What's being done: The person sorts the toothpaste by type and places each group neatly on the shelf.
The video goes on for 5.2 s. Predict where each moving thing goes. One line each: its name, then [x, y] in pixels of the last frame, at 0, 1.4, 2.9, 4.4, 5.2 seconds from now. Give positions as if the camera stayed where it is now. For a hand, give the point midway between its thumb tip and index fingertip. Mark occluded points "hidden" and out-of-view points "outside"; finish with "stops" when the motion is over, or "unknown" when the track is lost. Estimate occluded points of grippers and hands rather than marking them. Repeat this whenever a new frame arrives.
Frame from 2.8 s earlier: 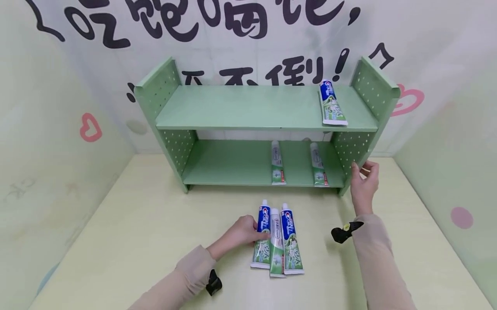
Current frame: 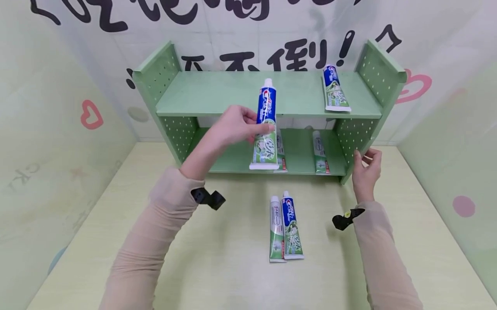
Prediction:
blue and green Crest toothpaste tube: [266, 127] [272, 88] stops
left hand: [259, 128] [260, 85] [254, 99] [265, 214] [273, 226]

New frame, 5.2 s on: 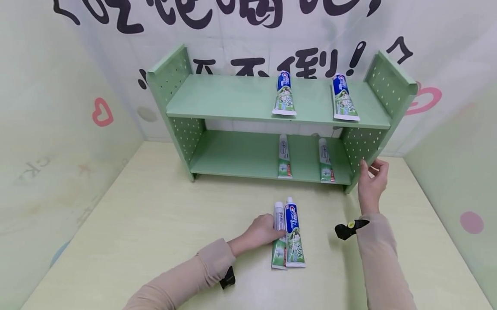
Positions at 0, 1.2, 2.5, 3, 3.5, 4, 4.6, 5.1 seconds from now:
slim white and green toothpaste tube: [279, 236] [264, 224] [242, 172] [237, 161] [233, 156] stops
left hand: [275, 233] [258, 222] [234, 169] [228, 157] [225, 151] stops

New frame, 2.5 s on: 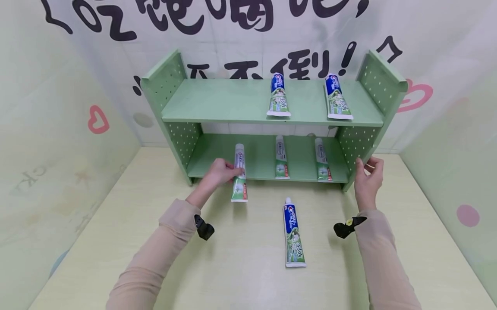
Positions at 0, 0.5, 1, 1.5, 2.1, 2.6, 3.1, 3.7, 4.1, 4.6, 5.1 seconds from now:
slim white and green toothpaste tube: [240, 174] [234, 163] [230, 158] stops
left hand: [232, 171] [226, 160] [222, 155] [222, 155] [222, 153] [223, 152] [242, 166] [267, 188] [275, 202] [281, 218] [284, 226]

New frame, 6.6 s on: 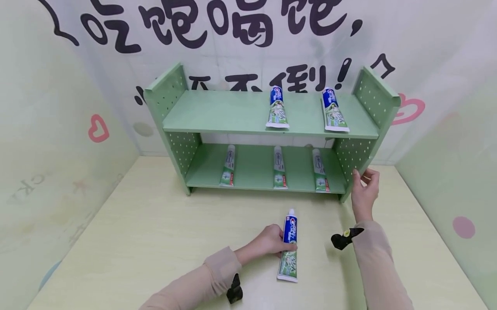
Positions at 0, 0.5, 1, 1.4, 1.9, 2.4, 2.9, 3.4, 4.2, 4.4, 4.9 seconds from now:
blue and green Crest toothpaste tube: [289, 246] [282, 237] [275, 228] [268, 218] [259, 206] [248, 181] [242, 160] [229, 134] [226, 115] [226, 112] [226, 111]
left hand: [283, 246] [275, 234] [269, 225] [262, 216] [253, 203] [241, 177] [234, 157] [222, 132] [217, 112] [216, 109] [216, 107]

